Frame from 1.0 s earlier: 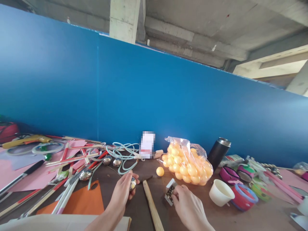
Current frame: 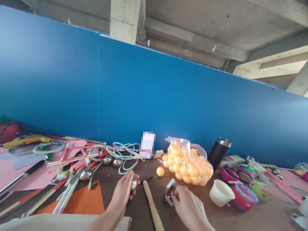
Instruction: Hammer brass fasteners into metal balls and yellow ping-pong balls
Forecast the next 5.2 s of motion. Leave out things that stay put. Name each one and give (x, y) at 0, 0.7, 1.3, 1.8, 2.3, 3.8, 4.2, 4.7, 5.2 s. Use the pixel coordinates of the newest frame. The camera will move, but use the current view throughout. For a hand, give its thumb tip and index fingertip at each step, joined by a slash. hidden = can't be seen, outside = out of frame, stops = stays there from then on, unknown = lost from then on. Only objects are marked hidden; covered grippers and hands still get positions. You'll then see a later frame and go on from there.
shiny tack-studded metal ball: (133, 184) (134, 184) (134, 185) (134, 185) (134, 185) (134, 184) (139, 187) (142, 191) (142, 192)
small brass tack: hidden hidden hidden hidden (165, 191) (148, 189) (146, 190) (145, 191) hidden
left hand: (136, 172)/(137, 177) (137, 173)/(138, 178) (137, 173)/(138, 178) (136, 172)/(138, 178) (136, 171)/(139, 179) (135, 172)/(138, 178) (140, 173)/(145, 181) (145, 176)/(150, 185) (144, 175)/(149, 189)
right hand: (176, 195)/(177, 198) (177, 195)/(176, 199) (177, 195)/(175, 196) (178, 193)/(178, 196) (167, 190)/(168, 191) (152, 191)/(152, 191) (150, 192)/(150, 193) (148, 189)/(147, 192) (146, 191)/(148, 196)

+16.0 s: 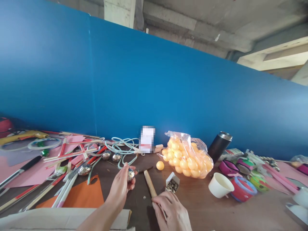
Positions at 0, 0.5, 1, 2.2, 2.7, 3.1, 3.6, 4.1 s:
shiny tack-studded metal ball: (130, 175) (131, 175) (131, 175) (141, 184) stops
left hand: (130, 164)/(133, 168) (129, 164)/(134, 169) (131, 164)/(135, 168) (141, 171)/(149, 178) (141, 171)/(148, 179) stops
right hand: (158, 203)/(153, 203) (150, 200)/(145, 203) (149, 199)/(144, 198) (147, 188)/(148, 190) stops

